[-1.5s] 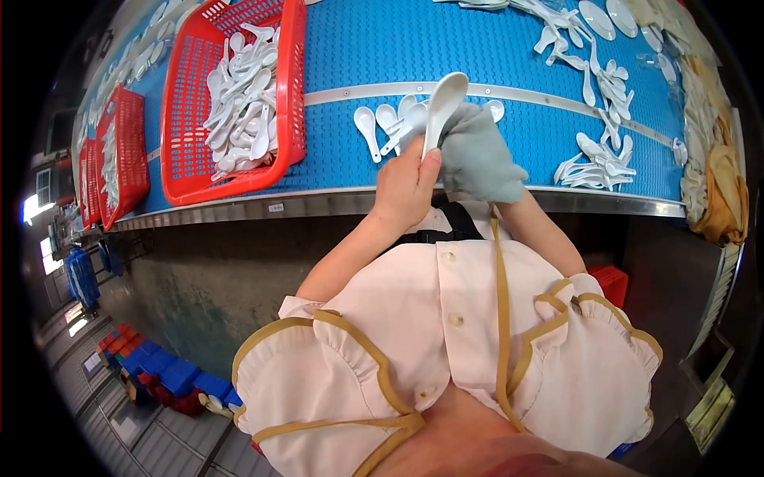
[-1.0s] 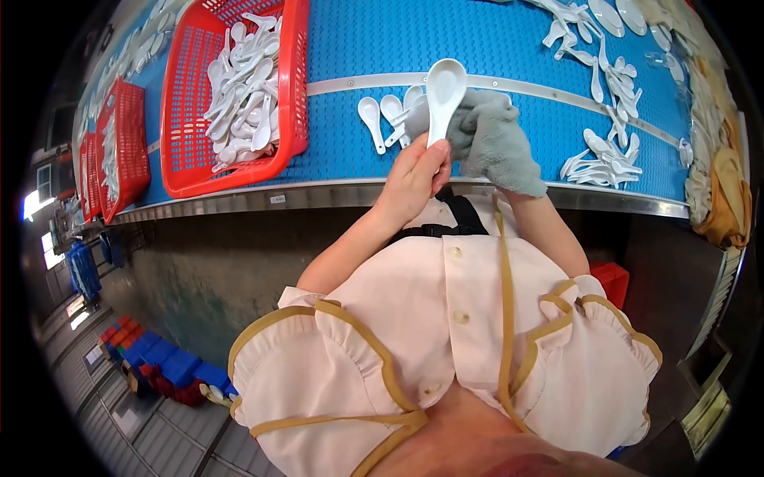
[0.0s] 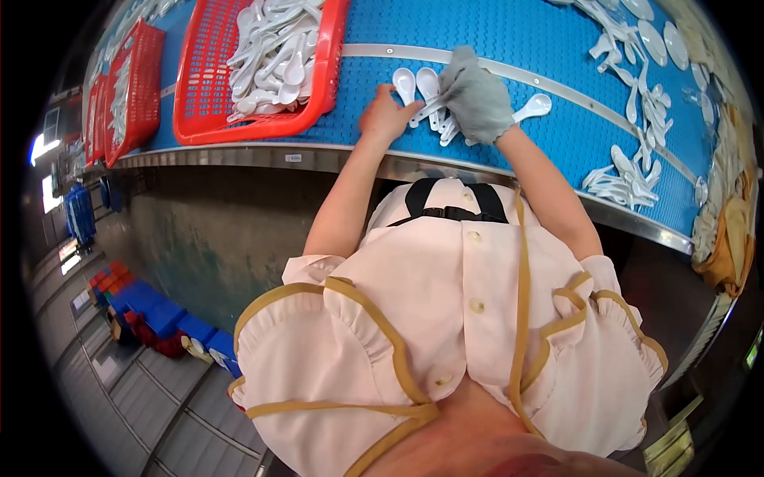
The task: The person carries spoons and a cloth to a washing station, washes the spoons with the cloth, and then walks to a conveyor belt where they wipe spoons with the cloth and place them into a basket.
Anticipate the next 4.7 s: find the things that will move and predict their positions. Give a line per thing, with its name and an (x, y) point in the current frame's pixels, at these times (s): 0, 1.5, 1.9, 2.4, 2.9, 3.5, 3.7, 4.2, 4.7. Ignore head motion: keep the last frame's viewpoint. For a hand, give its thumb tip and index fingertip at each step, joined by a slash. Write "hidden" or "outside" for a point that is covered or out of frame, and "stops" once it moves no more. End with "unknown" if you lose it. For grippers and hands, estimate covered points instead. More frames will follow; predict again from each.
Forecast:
gray-green cloth: (461, 74) (568, 116) (494, 63) (500, 85) (489, 77) (487, 136) (499, 129) (529, 113) (516, 112)
white soup spoon: hidden (463, 84) (460, 74) (456, 59) (411, 115) (443, 135) (456, 137) (386, 111) (402, 121)
white soup spoon: (439, 119) (439, 119) (439, 119) (439, 119) (444, 119) (446, 121) (453, 128) (383, 106) (399, 116)
left hand: (418, 105)/(387, 92) (317, 44)/(284, 32) (441, 99)/(430, 89) (460, 57)/(461, 63) (419, 82)/(420, 89) (449, 90)/(456, 103) (464, 98)/(471, 108) (386, 82)/(393, 93) (415, 97)/(414, 101)
right hand: (458, 94)/(460, 93) (566, 109)/(574, 93) (482, 90)/(476, 86) (488, 91)/(485, 78) (475, 109)/(473, 105) (473, 131)/(461, 111) (480, 114)/(475, 99) (524, 102)/(525, 93) (481, 124)/(479, 123)

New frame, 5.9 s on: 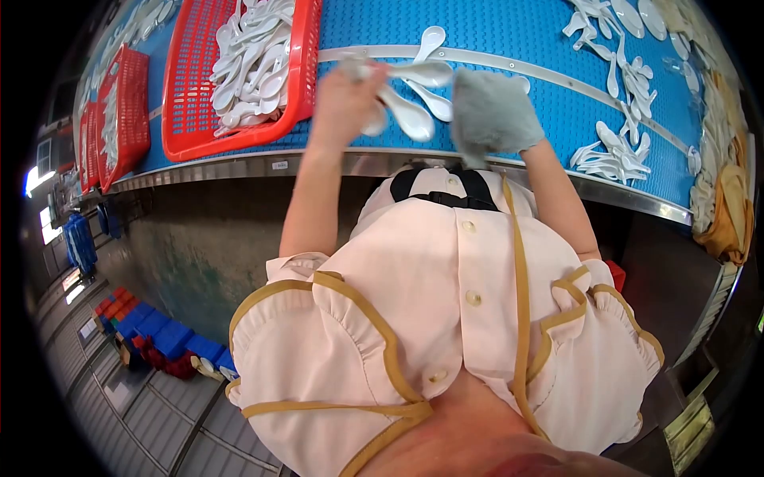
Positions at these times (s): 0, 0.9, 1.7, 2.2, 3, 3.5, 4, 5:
gray-green cloth: (475, 129) (446, 115) (509, 112) (465, 102) (544, 95) (484, 105) (463, 99) (631, 31)
white soup spoon: (429, 44) (429, 44) (424, 47) (441, 53) (297, 20) hidden hidden hidden
white soup spoon: (432, 101) (390, 89) (401, 84) (410, 109) (273, 97) hidden hidden hidden
white soup spoon: (521, 85) (521, 85) (521, 85) (521, 85) (517, 81) (459, 94) (391, 72) hidden
left hand: (379, 71)/(375, 70) (417, 80)/(425, 79) (418, 63)/(420, 67) (432, 85)/(432, 88) (271, 57)/(273, 62) (410, 86)/(397, 69) (351, 44)/(351, 43) outside
right hand: (468, 103)/(473, 98) (426, 109)/(425, 106) (446, 112)/(447, 111) (454, 72)/(459, 59) (533, 87)/(544, 81) (474, 103)/(472, 104) (458, 105)/(460, 97) (628, 22)/(628, 22)

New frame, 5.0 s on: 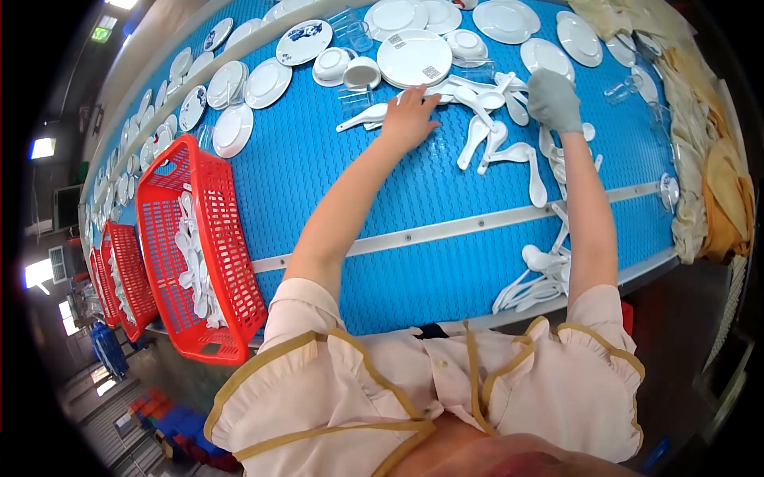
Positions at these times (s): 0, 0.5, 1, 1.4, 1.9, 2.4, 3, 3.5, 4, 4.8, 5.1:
gray-green cloth: (547, 105) (455, 162) (390, 181) (411, 184) (332, 249) (327, 280) (353, 279) (351, 271) (341, 327) (418, 299) (419, 302)
white soup spoon: (363, 117) (363, 117) (363, 117) (302, 198) (316, 292) (297, 322) (299, 334) (309, 330) (310, 331) hidden hidden
white soup spoon: hidden (385, 151) (342, 202) (352, 214) (312, 285) (302, 318) (304, 336) (314, 336) (318, 340) hidden hidden
white soup spoon: hidden hidden (337, 232) (337, 232) (337, 232) (313, 244) (330, 303) (339, 301) (336, 298) hidden hidden
white soup spoon: hidden hidden (367, 236) (367, 236) (367, 236) (367, 236) (362, 229) (351, 273) (349, 268) hidden hidden
white soup spoon: hidden hidden hidden hidden hidden hidden (333, 238) (326, 239) (319, 313) hidden hidden
left hand: (436, 124)/(435, 97) (385, 200)/(386, 181) (314, 183)/(299, 176) (298, 182)/(307, 179) (308, 265)/(326, 256) (292, 309)/(303, 298) (299, 318)/(305, 309) (306, 316)/(316, 306) (305, 321)/(317, 308) (226, 306)/(191, 313) (324, 281)/(306, 266)
right hand: (539, 94)/(540, 93) (448, 153)/(452, 151) (378, 180)/(376, 170) (355, 185)/(351, 183) (316, 237)/(311, 232) (309, 276)/(313, 273) (336, 271)/(341, 269) (333, 265)/(335, 262) (321, 329)/(323, 323) (376, 309)/(381, 313) (407, 293)/(410, 291)

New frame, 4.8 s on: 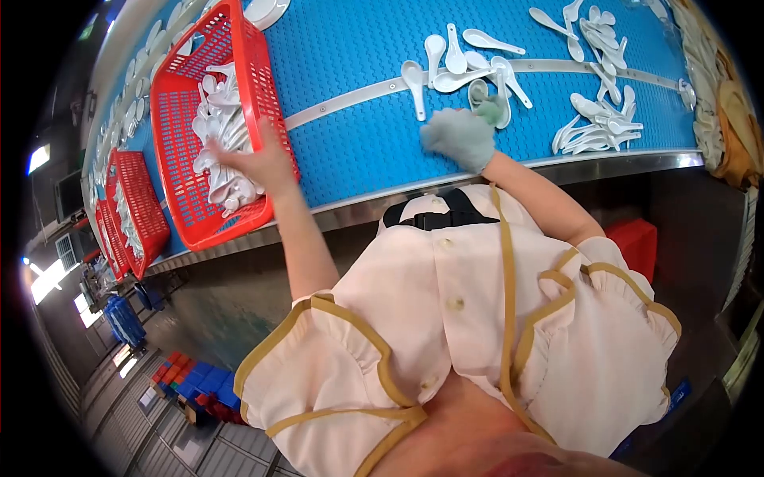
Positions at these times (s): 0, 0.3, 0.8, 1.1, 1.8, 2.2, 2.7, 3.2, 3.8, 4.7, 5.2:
gray-green cloth: (487, 112) (492, 106) (467, 97) (467, 101) (477, 65) (453, 93) (545, 46) (489, 82) (489, 85) (514, 110) (499, 65)
white soup spoon: (414, 86) (414, 86) (390, 84) (383, 65) (390, 75) (377, 88) (185, 102) hidden hidden hidden hidden
white soup spoon: (433, 56) (433, 56) (433, 56) (433, 56) (433, 56) (375, 50) hidden hidden hidden hidden hidden
white soup spoon: (455, 51) (455, 51) (455, 51) (455, 51) (432, 78) (414, 100) (427, 79) (427, 79) hidden hidden hidden
white soup spoon: hidden (424, 146) (424, 146) (424, 146) (424, 146) (424, 146) (424, 146) (424, 146) (424, 139) (196, 131) hidden
white soup spoon: hidden (459, 106) (436, 135) stops
left hand: (262, 122)/(214, 135) (382, 97)/(362, 81) (390, 106)/(382, 95) (388, 81)/(374, 76) (389, 91)/(384, 93) (390, 97)/(398, 103) (187, 123)/(222, 81) (429, 154)/(426, 116) (407, 155)/(405, 129) (211, 139)/(179, 138) (441, 117)/(436, 87)
right hand: (440, 129)/(446, 134) (479, 97)/(482, 94) (458, 92)/(454, 93) (435, 122)/(432, 124) (479, 50)/(480, 43) (440, 69)/(434, 65) (533, 25)/(534, 26) (474, 79)/(474, 75) (442, 122)/(439, 119) (515, 119)/(510, 96) (487, 48)/(490, 42)

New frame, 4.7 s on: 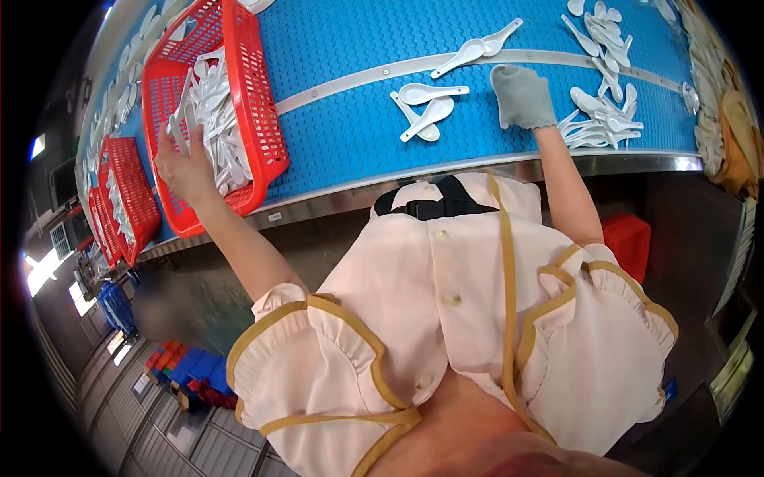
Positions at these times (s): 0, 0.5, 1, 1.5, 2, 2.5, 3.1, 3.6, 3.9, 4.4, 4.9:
gray-green cloth: (511, 101) (498, 55) (511, 56) (513, 76) (419, 102) (470, 77) (386, 81) (351, 116) (375, 168) (580, 146) (550, 97)
white soup spoon: (417, 119) (417, 119) (377, 108) (414, 130) (380, 120) (191, 121) hidden hidden hidden hidden hidden
white soup spoon: (430, 117) (430, 117) (430, 117) (430, 117) (430, 117) (430, 117) (385, 136) (305, 160) (303, 139) hidden hidden
white soup spoon: (429, 93) (442, 91) (387, 92) (421, 116) (371, 84) (197, 122) hidden hidden hidden hidden hidden
white soup spoon: (461, 57) (461, 57) (461, 57) (430, 73) (427, 82) (423, 92) (378, 106) (307, 160) (305, 141) hidden hidden
left hand: (198, 126)/(166, 126) (435, 105)/(431, 74) (385, 101)/(376, 94) (420, 124)/(417, 115) (359, 86)/(375, 78) (187, 119)/(161, 130) (383, 149)/(382, 135) (298, 151)/(298, 150) (313, 129)/(328, 135) (200, 141)/(178, 155) (527, 119)/(516, 95)
right hand: (512, 110)/(508, 87) (486, 37)/(490, 31) (486, 21)/(489, 27) (447, 82)/(446, 74) (403, 97)/(396, 85) (456, 68)/(452, 59) (364, 79)/(355, 68) (335, 121)/(325, 118) (356, 156)/(346, 145) (586, 124)/(595, 113) (542, 90)/(543, 87)

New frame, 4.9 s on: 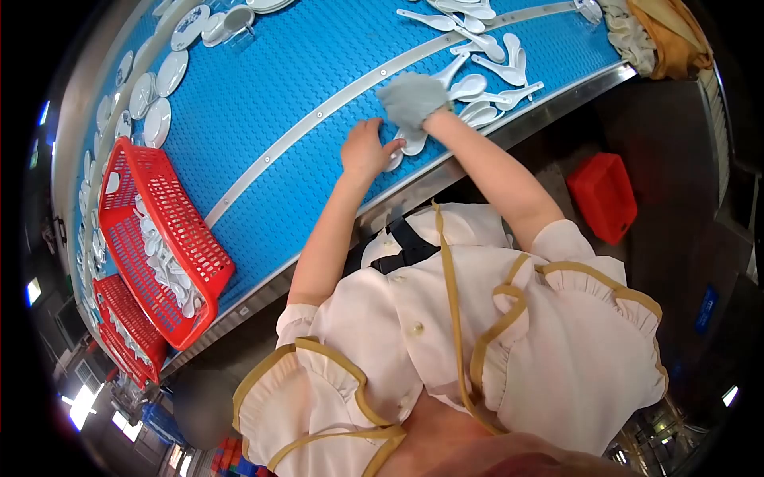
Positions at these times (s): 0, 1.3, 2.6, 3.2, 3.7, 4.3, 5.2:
gray-green cloth: (409, 105) (441, 107) (429, 129) (409, 90) (384, 101) (339, 175) (561, 118)
white soup spoon: hidden (278, 182) (283, 205) (285, 226) hidden hidden hidden
white soup spoon: hidden (344, 143) (341, 175) (300, 183) hidden hidden hidden
white soup spoon: hidden (356, 183) (356, 183) (356, 183) (356, 183) (303, 194) (146, 229)
white soup spoon: hidden (374, 74) (374, 74) (374, 74) (348, 87) (281, 154) (148, 237)
left hand: (397, 140)/(378, 122) (345, 159)/(329, 147) (289, 189)/(280, 190) (280, 196)/(279, 197) (256, 212)/(231, 198) (267, 208)/(275, 194) (158, 223)/(149, 228)
right hand: (396, 103)/(399, 99) (405, 145)/(401, 142) (405, 114)/(410, 113) (391, 78)/(395, 66) (373, 101)/(380, 84) (313, 176)/(314, 169) (565, 88)/(572, 83)

